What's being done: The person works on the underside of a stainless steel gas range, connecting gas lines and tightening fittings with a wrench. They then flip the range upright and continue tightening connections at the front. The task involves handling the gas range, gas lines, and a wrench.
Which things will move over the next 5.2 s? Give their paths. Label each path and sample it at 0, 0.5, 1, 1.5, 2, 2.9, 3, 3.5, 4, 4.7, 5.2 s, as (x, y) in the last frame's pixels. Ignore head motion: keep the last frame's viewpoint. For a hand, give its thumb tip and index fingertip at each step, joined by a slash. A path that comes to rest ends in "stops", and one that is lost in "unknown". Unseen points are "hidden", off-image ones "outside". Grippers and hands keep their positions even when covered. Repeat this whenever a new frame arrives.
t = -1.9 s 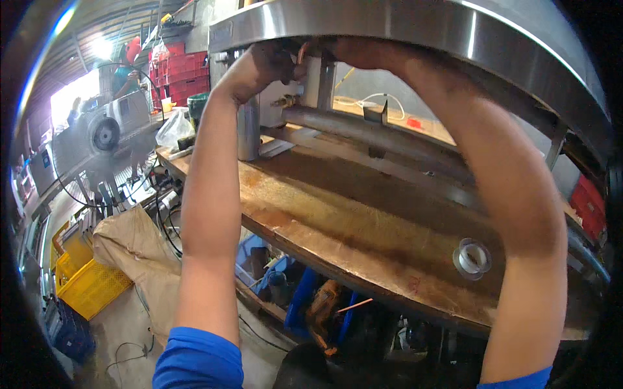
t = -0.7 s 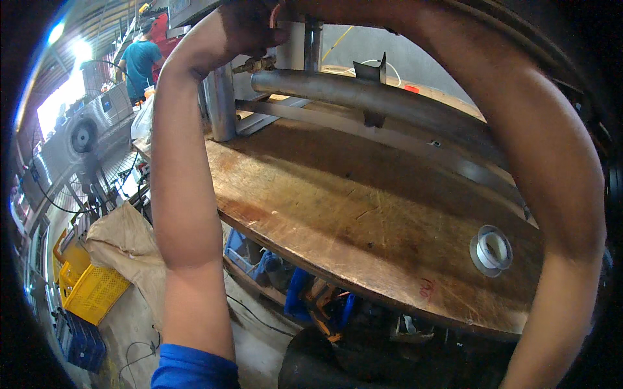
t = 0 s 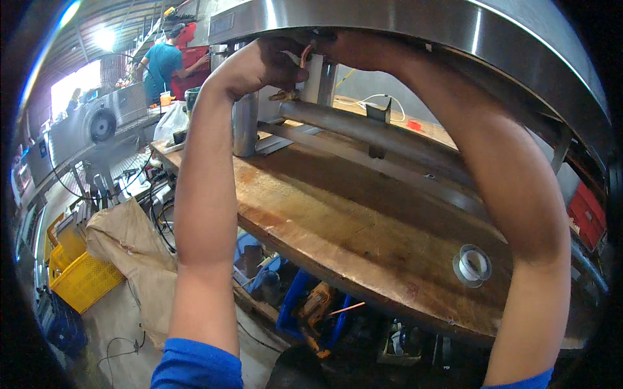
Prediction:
left hand: (301, 79)/(307, 56) (305, 80)/(310, 59) (302, 83)/(312, 55) (303, 81)/(314, 58) (304, 81)/(316, 68) (303, 85)/(307, 73) (303, 82)/(311, 72) (310, 81)/(309, 71) (308, 79)/(309, 69) (306, 84)/(305, 56) (306, 79)/(307, 59)

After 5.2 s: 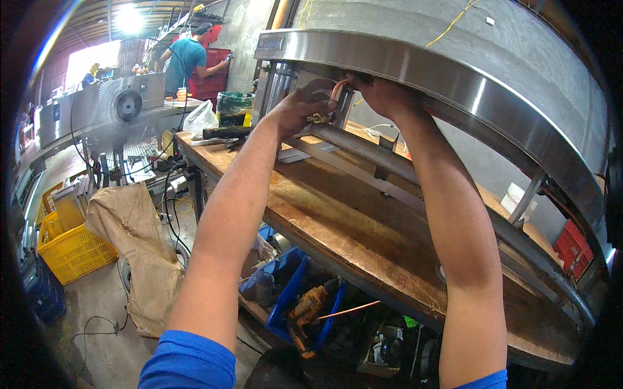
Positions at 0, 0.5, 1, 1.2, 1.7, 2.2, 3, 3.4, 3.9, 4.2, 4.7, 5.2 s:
left hand: (334, 106)/(335, 88) (332, 100)/(335, 89) (330, 93)/(333, 90) (331, 90)/(334, 91) (331, 104)/(337, 90) (331, 107)/(337, 91) (333, 105)/(341, 87) (328, 110)/(337, 94) (331, 100)/(334, 97) (331, 103)/(334, 99) (334, 101)/(335, 98) (329, 99)/(336, 91)
right hand: (347, 73)/(363, 62) (346, 75)/(357, 65) (344, 72)/(357, 61) (335, 76)/(350, 66) (320, 82)/(334, 72) (317, 97)/(328, 93) (316, 93)/(327, 92) (319, 90)/(333, 82) (330, 83)/(336, 79) (337, 78)/(343, 77) (339, 78)/(341, 76) (339, 79)/(347, 69)

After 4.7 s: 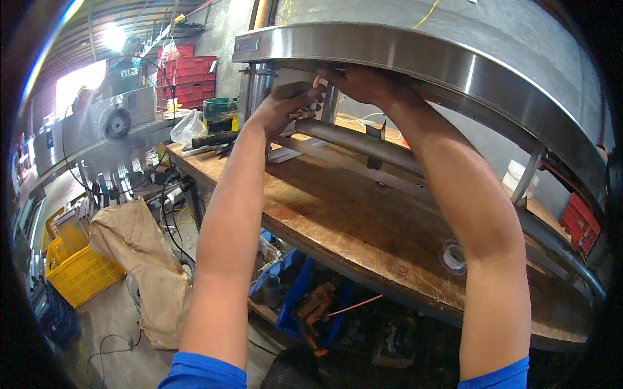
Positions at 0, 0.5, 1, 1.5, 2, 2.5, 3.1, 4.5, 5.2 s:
bent copper gas tube: (317, 80) (318, 82) (318, 82) (319, 83) (318, 81) (326, 75) (328, 72) hidden hidden
left hand: (317, 95)/(318, 91) (311, 93)/(318, 85) (313, 95)/(319, 82) (312, 114)/(319, 87) (316, 97)/(321, 85) (316, 99)/(321, 84) (316, 101)/(322, 82) (253, 156)/(259, 158) (275, 140)/(280, 146)
right hand: (319, 71)/(322, 69) (319, 71)/(327, 61) (319, 74)/(328, 63) (321, 70)/(332, 58) (316, 75)/(321, 66) (362, 104)/(357, 64) (401, 213)/(401, 196) (570, 264)/(554, 244) (475, 94)/(475, 95)

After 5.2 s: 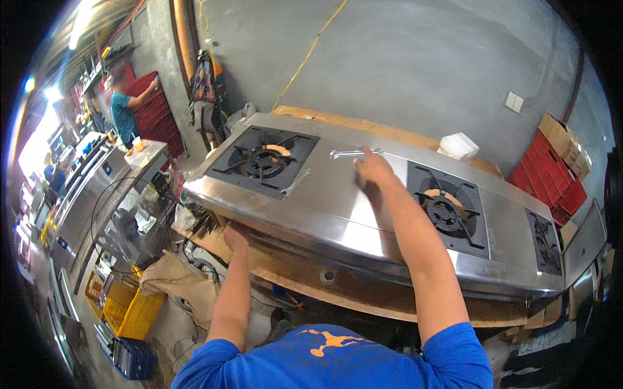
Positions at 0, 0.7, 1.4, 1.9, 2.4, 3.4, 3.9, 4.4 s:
long silver combination wrench: (354, 153) (396, 184) (268, 238) (272, 237) (243, 253) (240, 251) (263, 241) (279, 233)
left hand: (234, 222)/(237, 219) (255, 230)/(256, 222) (240, 230)/(244, 228) (255, 229)/(261, 222) (256, 229)/(260, 226) (252, 231)/(256, 226) (254, 228)/(260, 223) (261, 226)/(266, 221)
right hand: (355, 161)/(363, 148) (393, 178)/(399, 177) (269, 241)/(278, 244) (269, 237)/(278, 234) (245, 243)/(252, 238) (245, 239)/(251, 239) (263, 243)/(267, 243) (272, 239)/(280, 243)

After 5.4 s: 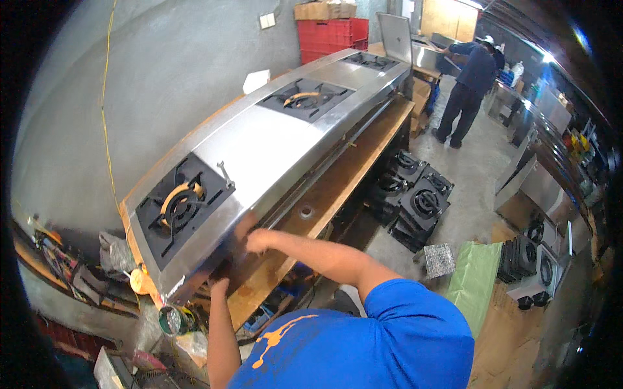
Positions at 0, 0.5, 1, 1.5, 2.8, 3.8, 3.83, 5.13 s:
long silver combination wrench: (243, 247) (254, 285) (250, 247) (258, 280) (253, 273) (254, 265) (254, 264) (259, 262)
left hand: (231, 266)/(224, 262) (241, 267)/(233, 263) (233, 269)/(227, 262) (235, 266)/(229, 259) (220, 271)/(208, 264) (229, 271)/(222, 265) stops
right hand: (256, 251)/(253, 254) (247, 278)/(244, 274) (256, 247)/(259, 244) (249, 273)/(250, 276) (251, 272)/(251, 275) (261, 264)/(262, 267) stops

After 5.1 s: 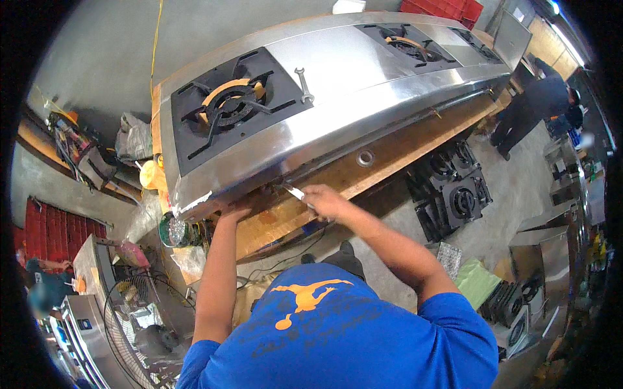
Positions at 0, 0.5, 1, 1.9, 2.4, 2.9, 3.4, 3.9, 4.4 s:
long silver combination wrench: (299, 194) (303, 181) (306, 184) (309, 187) (270, 218) (310, 191) (317, 178) (314, 184) (275, 219)
left hand: (261, 191)/(254, 179) (270, 219)/(266, 205) (190, 165)/(182, 152) (196, 169)/(187, 153) stops
right hand: (300, 199)/(297, 203) (301, 182)/(313, 188) (300, 181)/(306, 187) (301, 183)/(301, 191) (271, 201)/(266, 207) (301, 185)/(304, 198) (305, 176)/(317, 186) (303, 180)/(305, 191) (274, 201)/(271, 210)

